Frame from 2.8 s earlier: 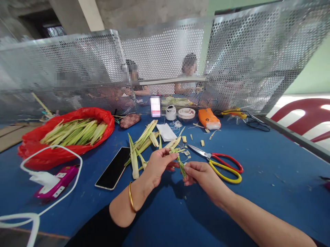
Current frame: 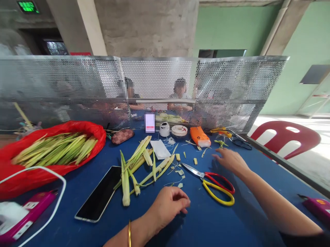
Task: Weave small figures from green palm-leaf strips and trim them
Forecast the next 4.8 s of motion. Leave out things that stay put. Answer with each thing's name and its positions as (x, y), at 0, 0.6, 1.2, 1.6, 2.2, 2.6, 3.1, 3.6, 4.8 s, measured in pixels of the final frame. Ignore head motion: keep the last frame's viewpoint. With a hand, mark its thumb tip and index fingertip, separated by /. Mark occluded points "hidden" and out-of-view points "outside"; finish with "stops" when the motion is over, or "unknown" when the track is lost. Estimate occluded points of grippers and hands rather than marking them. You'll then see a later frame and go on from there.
scissors with red and yellow handles: (210, 182) (210, 182) (210, 182) (210, 182) (210, 182) (210, 182) (210, 182) (210, 182) (198, 182)
wide tapered pale green leaf: (125, 183) (125, 183) (125, 183) (125, 183) (169, 187) (168, 173) (175, 177) (178, 176) (156, 165)
left hand: (192, 202)/(190, 205) (159, 174)/(154, 178) (125, 159)/(120, 164) (127, 162)/(123, 165) (157, 157)/(156, 162) (156, 156)/(141, 146) (174, 172)/(172, 179) (179, 177)/(180, 186) (163, 161)/(164, 164)
right hand: (214, 155)/(215, 154) (182, 183)/(179, 184) (179, 187)/(178, 189) (179, 189)/(177, 191) (173, 196)/(171, 199) (183, 178)/(182, 183) (187, 173)/(186, 174) (194, 172)/(189, 173) (193, 193)/(187, 173)

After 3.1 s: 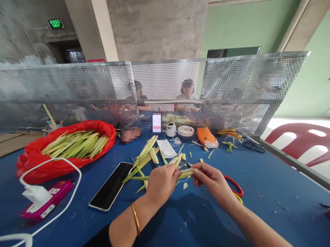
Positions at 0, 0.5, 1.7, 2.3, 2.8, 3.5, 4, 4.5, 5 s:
scissors with red and yellow handles: (231, 187) (231, 187) (202, 180) (201, 183) (207, 173) (222, 181) stops
wide tapered pale green leaf: (180, 174) (183, 174) (162, 162) (171, 166) (157, 177) (188, 172) (199, 154) (195, 163) (189, 157)
left hand: (179, 170)/(178, 177) (185, 175)/(185, 184) (169, 159)/(170, 162) (176, 165)/(178, 170) (165, 161)/(169, 159) (175, 169)/(178, 174) (168, 173)/(168, 176) (172, 160)/(167, 164) (195, 177)/(187, 159)
right hand: (192, 171)/(191, 173) (199, 171)/(195, 172) (198, 192)/(193, 172) (192, 187)/(190, 178) (207, 171)/(209, 167) (206, 167)/(205, 168) (217, 155)/(218, 156) (198, 166)/(198, 153) (197, 168)/(196, 170)

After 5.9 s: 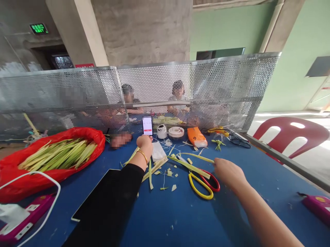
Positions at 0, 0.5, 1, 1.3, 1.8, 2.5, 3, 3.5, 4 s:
scissors with red and yellow handles: (199, 177) (199, 177) (199, 177) (199, 177) (199, 177) (192, 183) (194, 175) (186, 172) (181, 183)
wide tapered pale green leaf: (199, 157) (191, 151) (176, 180) (182, 161) (177, 166) (165, 173) (158, 167) (158, 166) (153, 166)
narrow green leaf strip: (191, 167) (191, 167) (191, 167) (191, 167) (191, 167) (191, 167) (190, 164) (178, 152) (169, 168)
right hand: (218, 165)/(215, 169) (199, 161)/(201, 167) (182, 175)/(185, 179) (197, 158)/(200, 163) (194, 162)/(193, 166) (205, 184)/(197, 173) (199, 177)/(199, 163) (188, 169)/(188, 165) (183, 186)/(180, 172)

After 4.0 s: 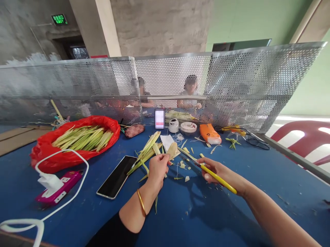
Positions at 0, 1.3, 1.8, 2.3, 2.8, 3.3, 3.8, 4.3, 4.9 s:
scissors with red and yellow handles: (207, 170) (207, 169) (201, 178) (209, 178) stops
wide tapered pale green leaf: (168, 156) (173, 158) (171, 168) (193, 172) (215, 159) (217, 162) (199, 193) (198, 194) (196, 190)
left hand: (169, 154)/(170, 159) (179, 159)/(178, 164) (177, 157)/(177, 158) (199, 173)/(196, 178) (197, 179)/(196, 183) (200, 179)/(188, 189) (195, 170)/(194, 175) (192, 169)/(193, 175) (192, 167)/(192, 172)
right hand: (201, 176)/(195, 164) (197, 169)/(196, 166) (206, 179)/(198, 172) (196, 161)/(199, 170) (225, 144)/(225, 151) (222, 147)/(224, 152) (191, 171)/(197, 173) stops

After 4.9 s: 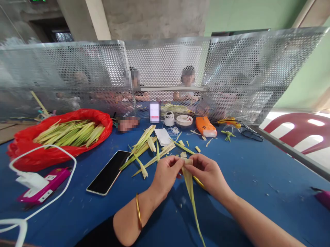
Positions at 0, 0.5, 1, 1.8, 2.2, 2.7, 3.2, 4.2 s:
wide tapered pale green leaf: (189, 184) (188, 182) (185, 176) (184, 175) (187, 171) (183, 168) (183, 167) (178, 158)
left hand: (186, 160)/(186, 166) (186, 158)/(185, 166) (184, 158)/(182, 164) (182, 159)/(180, 165) (185, 160)/(183, 165) (180, 159)/(179, 165) stops
right hand: (185, 164)/(189, 167) (187, 163)/(190, 167) (182, 166)/(190, 172) (180, 166)/(188, 173) (186, 162)/(190, 169) (182, 168)/(187, 170) (186, 174)/(186, 176) (187, 170)/(184, 168)

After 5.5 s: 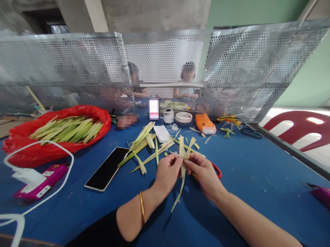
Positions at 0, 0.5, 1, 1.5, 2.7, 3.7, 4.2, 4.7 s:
wide tapered pale green leaf: (184, 162) (184, 161) (186, 162) (186, 160) (190, 161) (196, 158) (203, 153) (215, 146)
left hand: (184, 157)/(185, 165) (182, 157)/(183, 164) (191, 160)/(186, 165) (186, 158)/(184, 165) (189, 166)/(190, 164) (188, 165)/(188, 170) (186, 168)/(186, 165) (179, 168)/(181, 165)
right hand: (184, 160)/(185, 162) (182, 159)/(186, 164) (186, 159)/(189, 161) (189, 159)/(190, 161) (189, 157)/(189, 160) (188, 157)/(191, 162) (197, 150)/(199, 156) (207, 143)/(208, 148)

